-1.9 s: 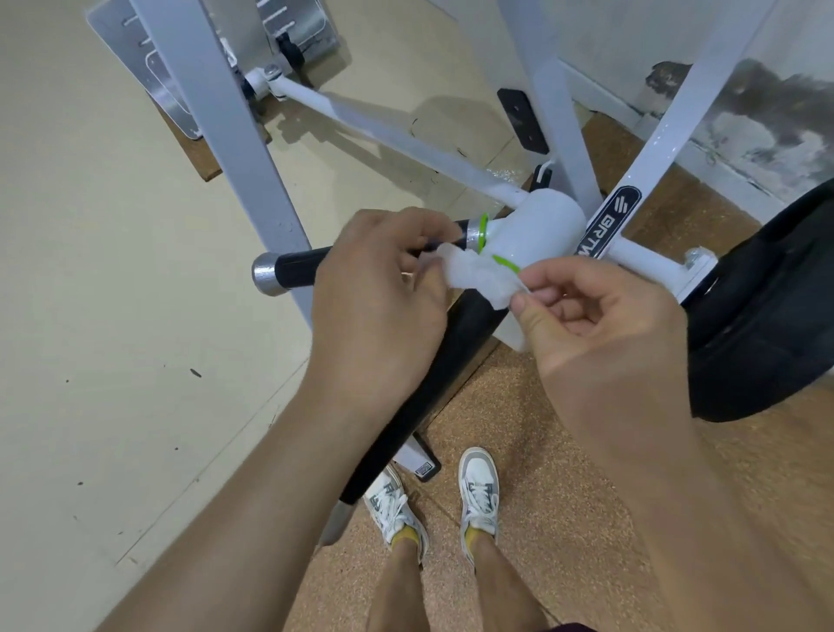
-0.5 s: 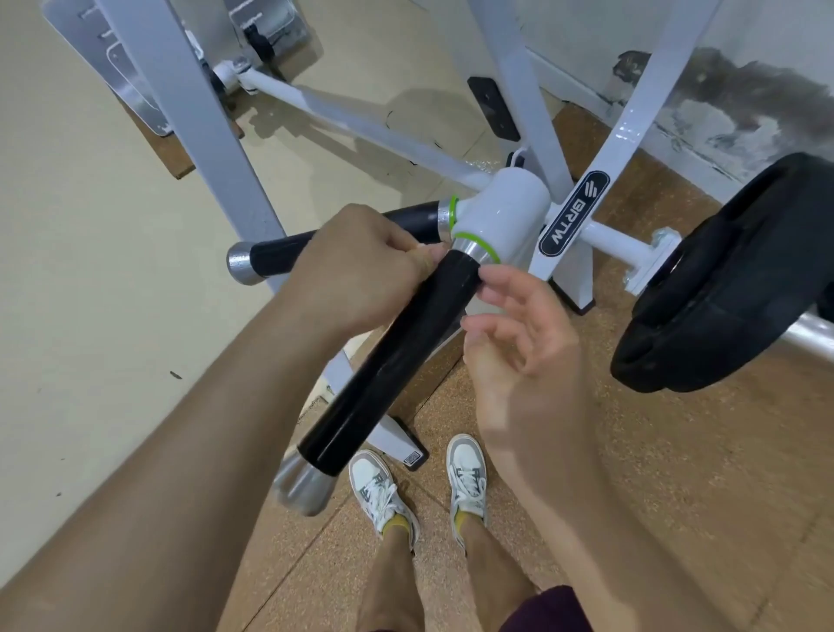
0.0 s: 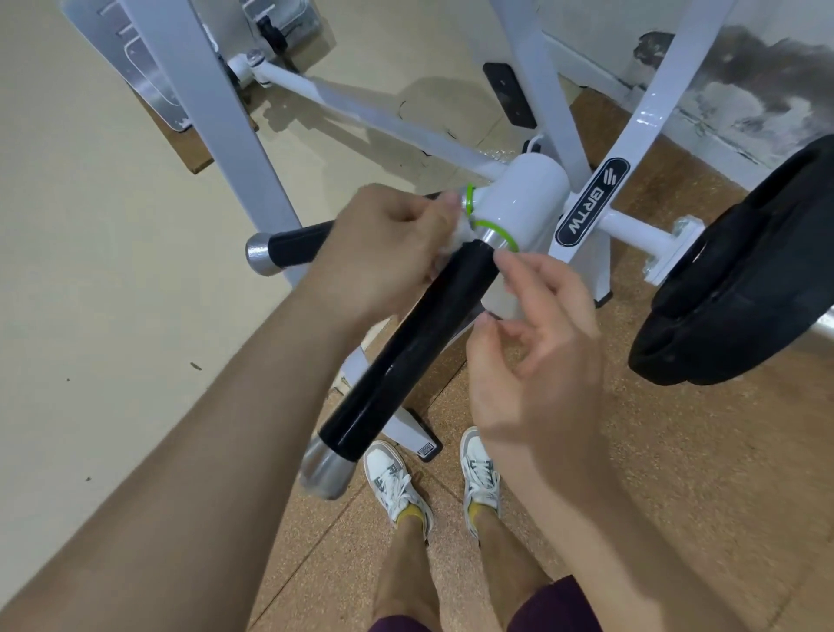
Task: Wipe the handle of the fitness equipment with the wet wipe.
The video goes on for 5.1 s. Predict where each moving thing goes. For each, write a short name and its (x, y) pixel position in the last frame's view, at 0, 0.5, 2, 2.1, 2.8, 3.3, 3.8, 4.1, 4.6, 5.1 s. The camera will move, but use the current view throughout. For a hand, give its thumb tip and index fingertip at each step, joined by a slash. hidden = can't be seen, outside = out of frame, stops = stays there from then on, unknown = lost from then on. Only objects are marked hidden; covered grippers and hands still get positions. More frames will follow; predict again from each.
white wet wipe: (460, 235) (456, 235) (365, 327) (396, 295) (371, 332) (364, 360) (309, 417) (318, 428) (332, 447) (369, 470)
left hand: (455, 199)/(453, 253) (480, 235)/(462, 246) (384, 325)/(391, 325) (404, 295)/(409, 291) (377, 331)/(386, 338) (354, 362)/(363, 394) (304, 410)/(304, 455) (318, 387)/(327, 431) (334, 535)/(348, 444) (338, 452)/(353, 412)
right hand: (481, 313)/(494, 241) (482, 322)/(496, 239) (429, 348)/(493, 248) (431, 342)/(492, 252) (396, 354)/(388, 291) (375, 381)/(360, 340) (379, 436)/(346, 377) (371, 455)/(329, 405) (367, 487)/(345, 465) (374, 459)/(355, 452)

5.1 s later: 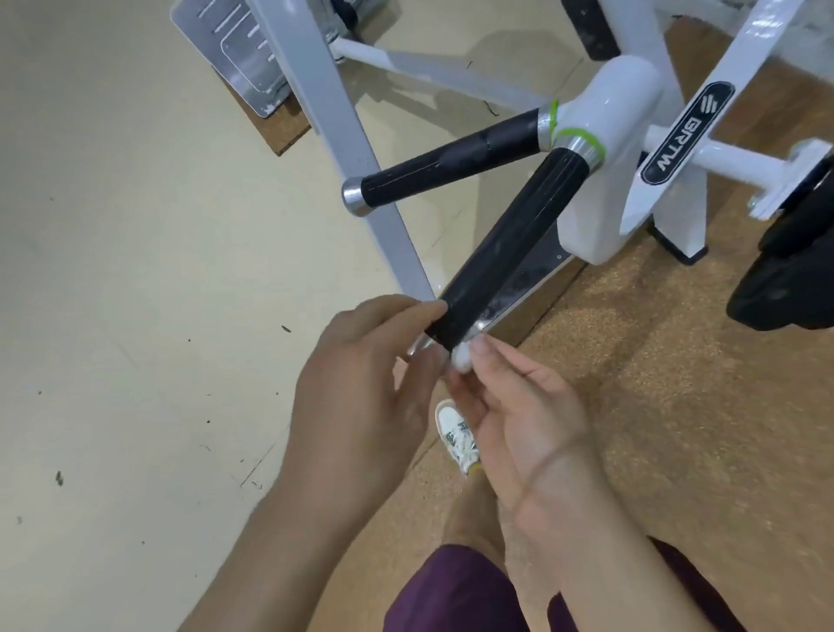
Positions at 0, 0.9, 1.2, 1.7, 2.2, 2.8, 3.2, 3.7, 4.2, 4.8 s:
white wet wipe: (463, 354) (486, 321) (478, 342) (499, 304) (518, 280) (526, 272) (538, 255) (527, 266) (573, 212) (600, 174)
left hand: (437, 336)/(448, 304) (481, 302)/(489, 282) (482, 305)/(479, 265) (477, 307)/(479, 267) (474, 309)/(480, 267) (505, 235)/(515, 232) (519, 221)/(529, 228) (538, 213)/(560, 217) (536, 217)/(577, 150) (533, 219)/(575, 140)
right hand: (467, 348)/(451, 336) (489, 316)/(470, 296) (463, 349)/(458, 327) (507, 307)/(479, 285) (502, 286)/(503, 265) (512, 278)/(529, 259) (525, 259)/(537, 248) (516, 274)/(526, 264) (560, 220)/(579, 211) (590, 184)/(605, 180)

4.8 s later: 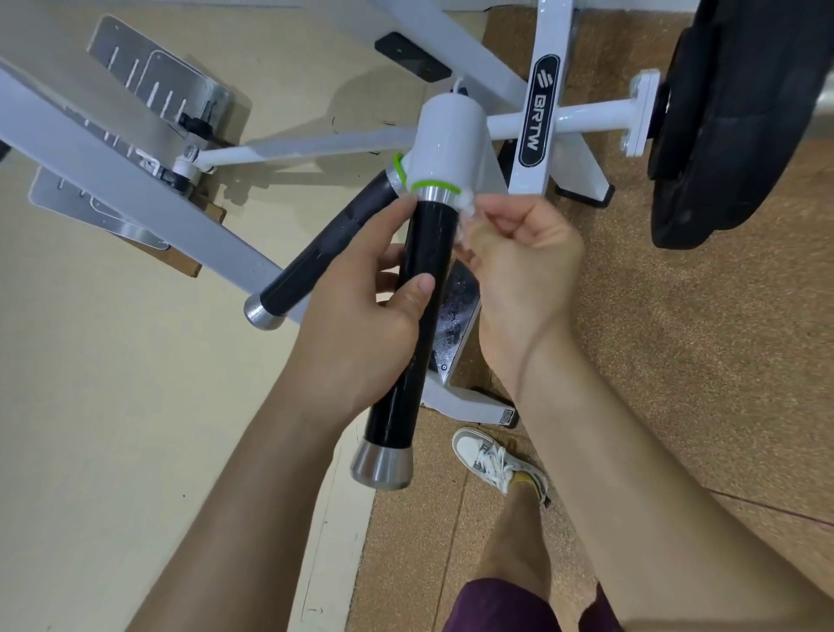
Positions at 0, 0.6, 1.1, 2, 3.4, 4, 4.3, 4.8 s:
white wet wipe: (465, 208) (472, 205) (480, 221) (264, 250) (265, 306) (260, 333) (261, 347) (261, 300)
left hand: (424, 279)/(424, 193) (423, 278)/(420, 190) (414, 248)/(421, 200) (205, 283)/(211, 280) (275, 311)/(254, 301) (271, 346)/(258, 327) (248, 358)/(236, 325) (253, 309)/(244, 293)
right hand: (462, 219)/(472, 213) (479, 199)/(485, 197) (501, 194)/(477, 193) (336, 190)/(309, 181) (249, 294)/(243, 304) (249, 336)/(228, 280) (270, 333)/(265, 306) (297, 299)/(260, 300)

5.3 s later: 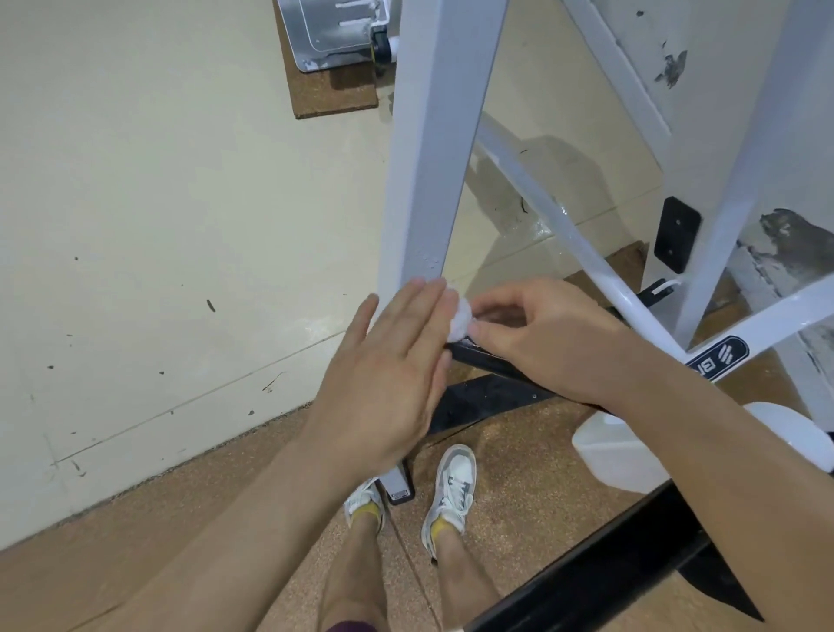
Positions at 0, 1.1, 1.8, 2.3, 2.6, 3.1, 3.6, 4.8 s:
white wet wipe: (459, 319) (472, 325) (479, 329) (480, 331) (516, 348) (515, 358) (531, 371) (604, 372)
left hand: (440, 351)/(442, 301) (465, 357)/(477, 325) (462, 266)/(473, 254) (462, 341)/(482, 313) (514, 343)/(524, 332) (510, 355)/(514, 358) (514, 352)/(549, 305) (648, 452)/(652, 439)
right hand: (460, 321)/(453, 329) (545, 409)/(528, 359) (544, 379)/(536, 346) (594, 386)/(587, 361) (596, 377)/(585, 352) (597, 389)/(592, 309) (510, 356)/(501, 318) (587, 375)/(584, 387)

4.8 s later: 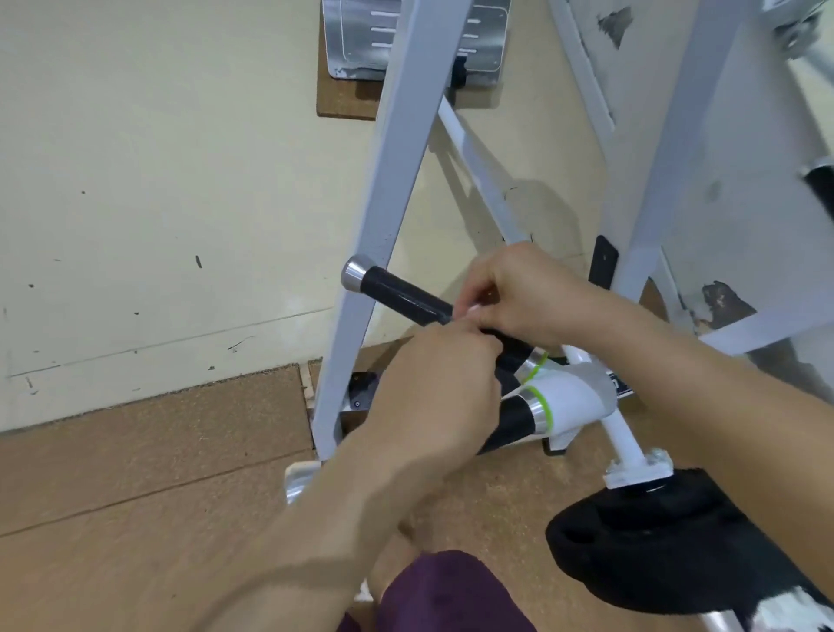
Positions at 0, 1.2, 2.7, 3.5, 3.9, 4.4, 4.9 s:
white wet wipe: (472, 313) (497, 340) (499, 315) (462, 297) (464, 293) (426, 284) (426, 288)
left hand: (483, 365)/(493, 364) (471, 339)/(470, 304) (441, 300)/(438, 288) (464, 293)/(454, 293) (440, 292)/(450, 297) (389, 264)/(380, 241) (373, 268)/(374, 251)
right hand: (465, 320)/(459, 326) (489, 335)/(493, 343) (495, 324)/(500, 317) (463, 311)/(468, 303) (464, 289)/(464, 308) (421, 289)/(426, 282) (432, 294)/(430, 291)

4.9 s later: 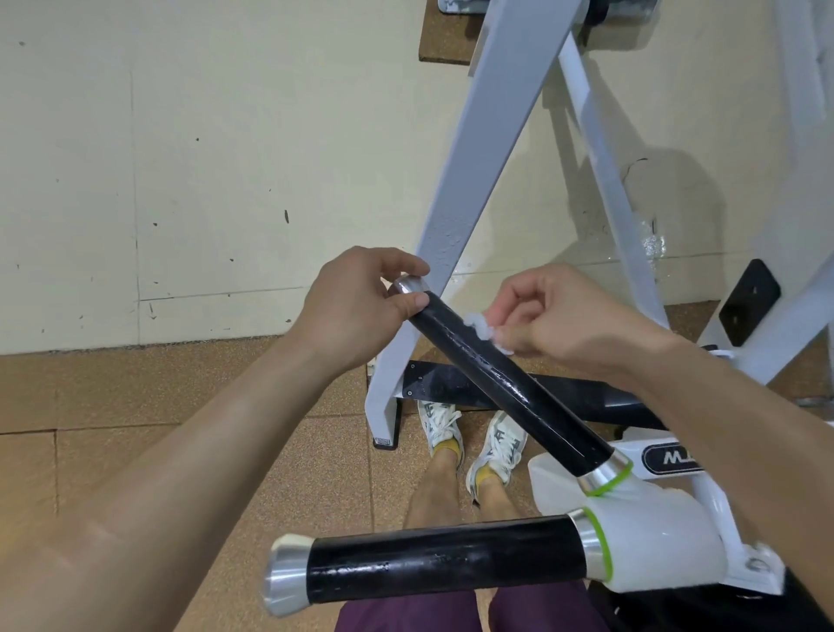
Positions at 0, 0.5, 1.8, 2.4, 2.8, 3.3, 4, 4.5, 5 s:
white wet wipe: (485, 330) (437, 292) (425, 344) (464, 376) (470, 385) (554, 460) (541, 450) (591, 470) (550, 480)
left hand: (424, 292)/(429, 269) (424, 293)/(430, 275) (429, 342)/(415, 343) (471, 384)/(459, 383) (480, 398)/(463, 388) (559, 469)/(548, 458) (543, 463)/(525, 451) (599, 496)/(632, 482) (544, 468)/(567, 481)
right hand: (491, 336)/(488, 336) (457, 310)/(452, 300) (505, 387)/(469, 374) (625, 433)/(602, 421) (623, 439)/(596, 440) (624, 433)/(593, 431) (624, 428)/(605, 430) (638, 425)/(621, 432) (641, 428)/(622, 432)

